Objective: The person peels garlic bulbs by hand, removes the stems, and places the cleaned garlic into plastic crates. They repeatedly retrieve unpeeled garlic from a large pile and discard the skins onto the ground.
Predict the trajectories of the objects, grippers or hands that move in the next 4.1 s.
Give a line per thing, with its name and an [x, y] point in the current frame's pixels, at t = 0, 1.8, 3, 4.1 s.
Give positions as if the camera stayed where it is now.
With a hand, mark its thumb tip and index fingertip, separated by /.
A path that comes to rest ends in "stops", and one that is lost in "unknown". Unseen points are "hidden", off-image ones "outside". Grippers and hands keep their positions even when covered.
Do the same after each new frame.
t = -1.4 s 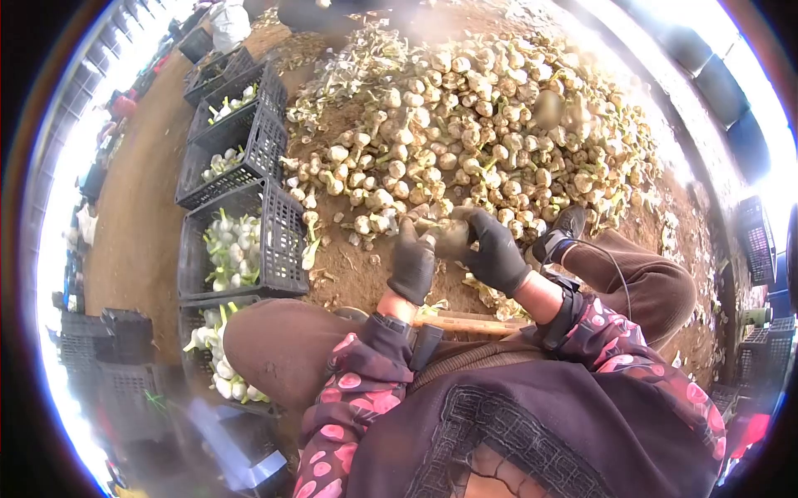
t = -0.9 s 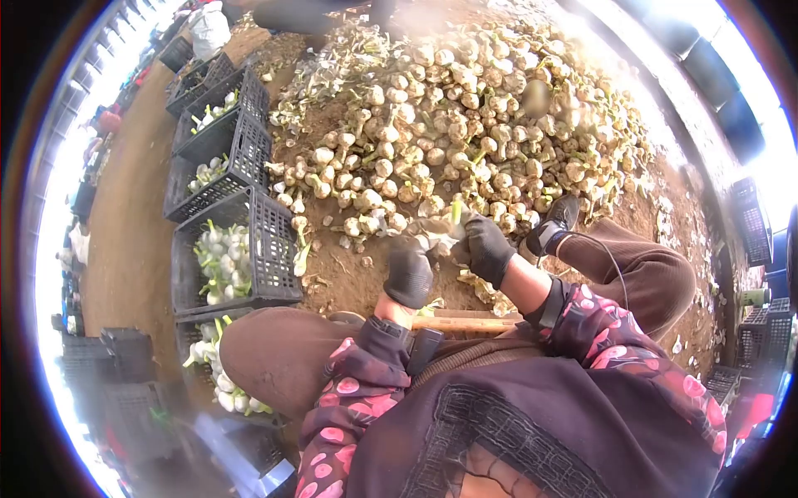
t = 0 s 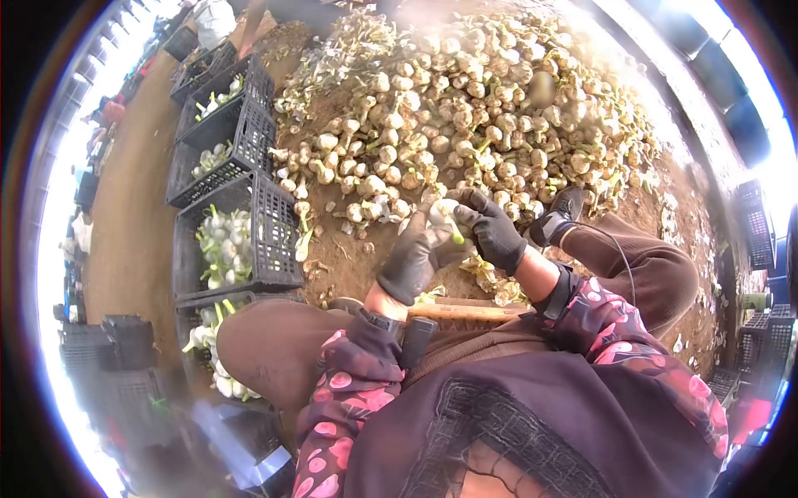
garlic bulb with green stem: [444, 214] [409, 237] hidden hidden
left hand: [442, 229]/[440, 200] [425, 267]/[428, 251] [412, 265]/[415, 244] [346, 250]/[330, 246]
right hand: [458, 205]/[449, 201] [432, 182]/[422, 194] [395, 300]/[383, 286] [402, 225]/[398, 198]

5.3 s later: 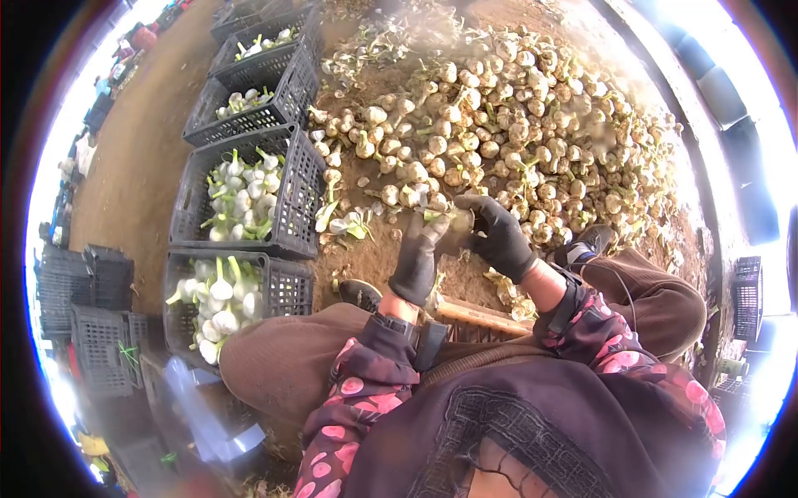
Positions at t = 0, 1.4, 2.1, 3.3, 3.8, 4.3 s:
garlic bulb with green stem: [459, 222] [465, 222] [461, 222] [463, 246] [416, 215] hidden
white and green garlic peel: [350, 225] [350, 225] [350, 225] [350, 225] [350, 225] [336, 218]
left hand: [444, 228]/[444, 206] [437, 227]/[443, 216] [460, 238]/[451, 204] [458, 260]/[462, 210] [419, 241]/[403, 219] [396, 224]/[389, 208]
right hand: [455, 240]/[456, 202] [480, 205]/[463, 204] [474, 215]/[464, 205] [493, 181]/[486, 176] [406, 204]/[402, 200] [339, 217]/[341, 194]

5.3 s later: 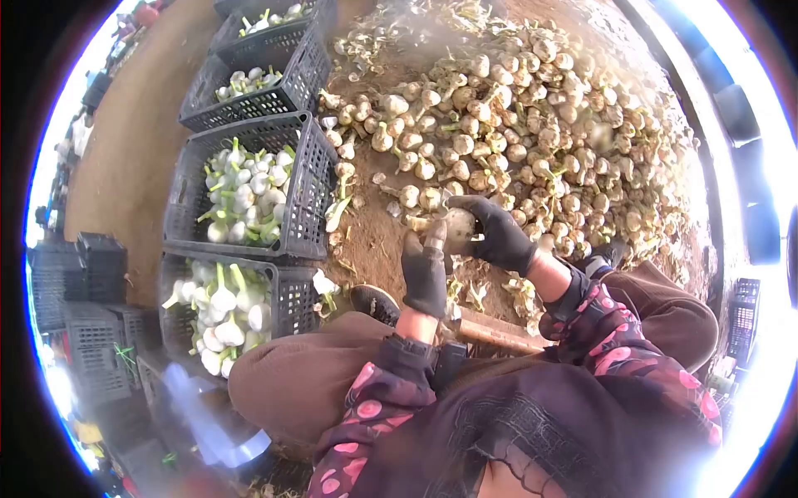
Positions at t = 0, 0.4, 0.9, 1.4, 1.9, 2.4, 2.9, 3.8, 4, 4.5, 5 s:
large garlic bulb with long green stem: [456, 230] [474, 240] [474, 240] [480, 244] [483, 239] [485, 258] [483, 242] [478, 244] [480, 249] [485, 259] [467, 237]
left hand: [438, 223]/[438, 230] [459, 243]/[464, 248] [459, 243]/[461, 243] [449, 250]/[458, 241] [453, 249]/[464, 234] [462, 273]/[456, 262] [482, 254]/[478, 242] [456, 255]/[461, 233] [475, 263]/[491, 234] [462, 284]/[458, 270] [481, 264]/[459, 227]
right hand: [454, 251]/[454, 200] [476, 273]/[480, 220] [473, 279]/[477, 226] [482, 261]/[486, 236] [506, 225]/[471, 245] [524, 241]/[489, 239] [499, 238]/[488, 235] [494, 262]/[488, 232] [515, 236]/[492, 231] [506, 274]/[482, 256] [490, 260]/[488, 239]

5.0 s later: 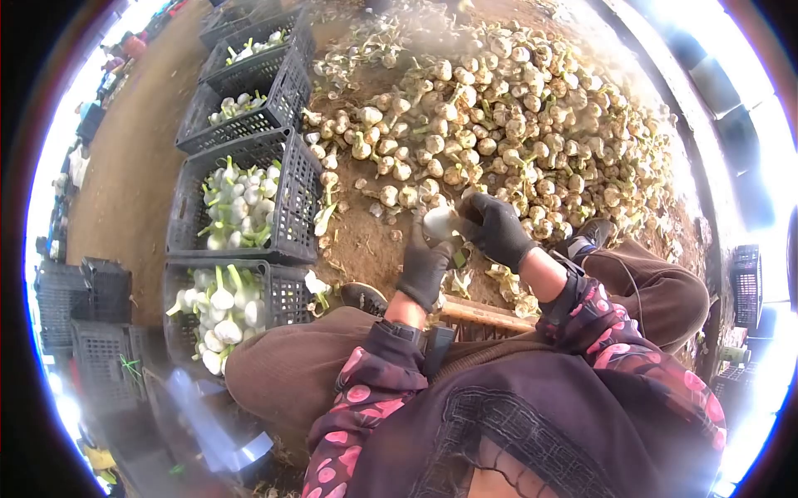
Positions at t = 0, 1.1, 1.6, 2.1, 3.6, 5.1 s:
large garlic bulb with long green stem: [440, 223] [430, 230] [350, 184] [251, 227] stops
garlic bulb with green stem: [389, 195] [389, 195] [387, 195] [385, 194] [439, 223] [429, 229]
left hand: [451, 242]/[427, 211] [437, 239]/[428, 214] [404, 235]/[391, 203] [429, 228]/[424, 205] [421, 230]/[434, 217] [436, 251]/[412, 215]
right hand: [452, 230]/[449, 213] [473, 222]/[460, 200] [337, 163]/[329, 165] [374, 195]/[371, 175] [450, 202]/[437, 203] [441, 232]/[447, 234]

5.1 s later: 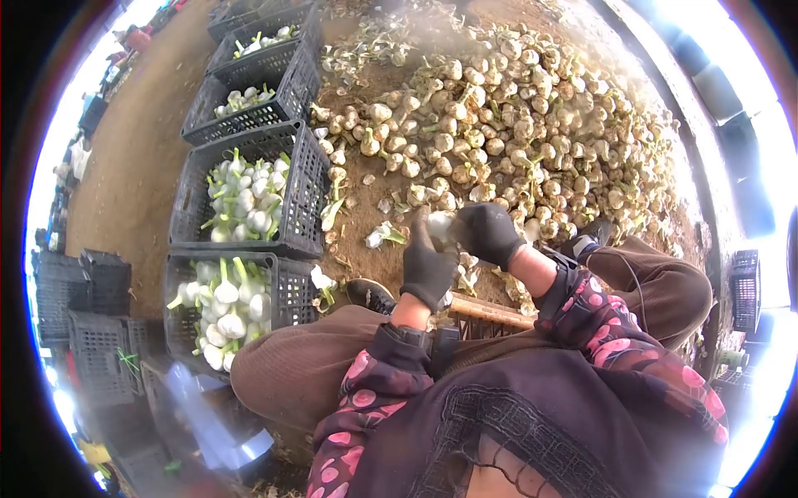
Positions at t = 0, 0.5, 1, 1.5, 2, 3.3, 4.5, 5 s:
garlic bulb with green stem: [440, 225] [455, 235] [403, 188] hidden hidden hidden hidden hidden
garlic bulb with green stem: hidden hidden hidden hidden [444, 208] [486, 209] [505, 196] [475, 209]
left hand: [449, 246]/[425, 210] [451, 252]/[461, 216] [404, 223]/[382, 201] [429, 230]/[420, 210] [445, 231]/[437, 205] [470, 206]/[475, 204] [484, 263]/[476, 247] [476, 223]/[469, 194]
right hand: [455, 228]/[460, 230] [497, 147]/[487, 148] [388, 178]/[393, 178] [422, 206]/[423, 204] [452, 219]/[447, 204] [484, 228]/[482, 187] [532, 188]/[505, 186] [496, 199]/[485, 192]

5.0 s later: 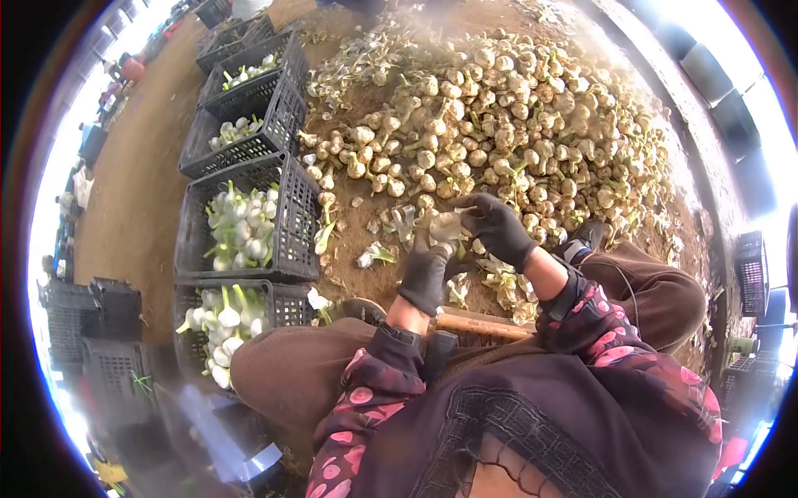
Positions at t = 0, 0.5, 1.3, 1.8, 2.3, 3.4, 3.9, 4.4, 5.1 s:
garlic bulb with green stem: [446, 228] [444, 236] [463, 238] [455, 237] [456, 241] [451, 229] [449, 231] [452, 242] [456, 230]
left hand: [448, 241]/[441, 213] [447, 257]/[432, 217] [458, 262]/[452, 219] [455, 264]/[445, 224] [451, 262]/[443, 228] [430, 229]/[433, 222] [432, 230]/[425, 217] [440, 248]/[448, 222] [458, 248]/[446, 214]
right hand: [465, 217]/[455, 211] [460, 229]/[467, 229] [479, 209]/[484, 210] [478, 220]/[477, 219] [464, 203]/[460, 211] [449, 249]/[448, 208] [447, 250]/[448, 213] [462, 220]/[451, 225] [473, 218]/[458, 212]

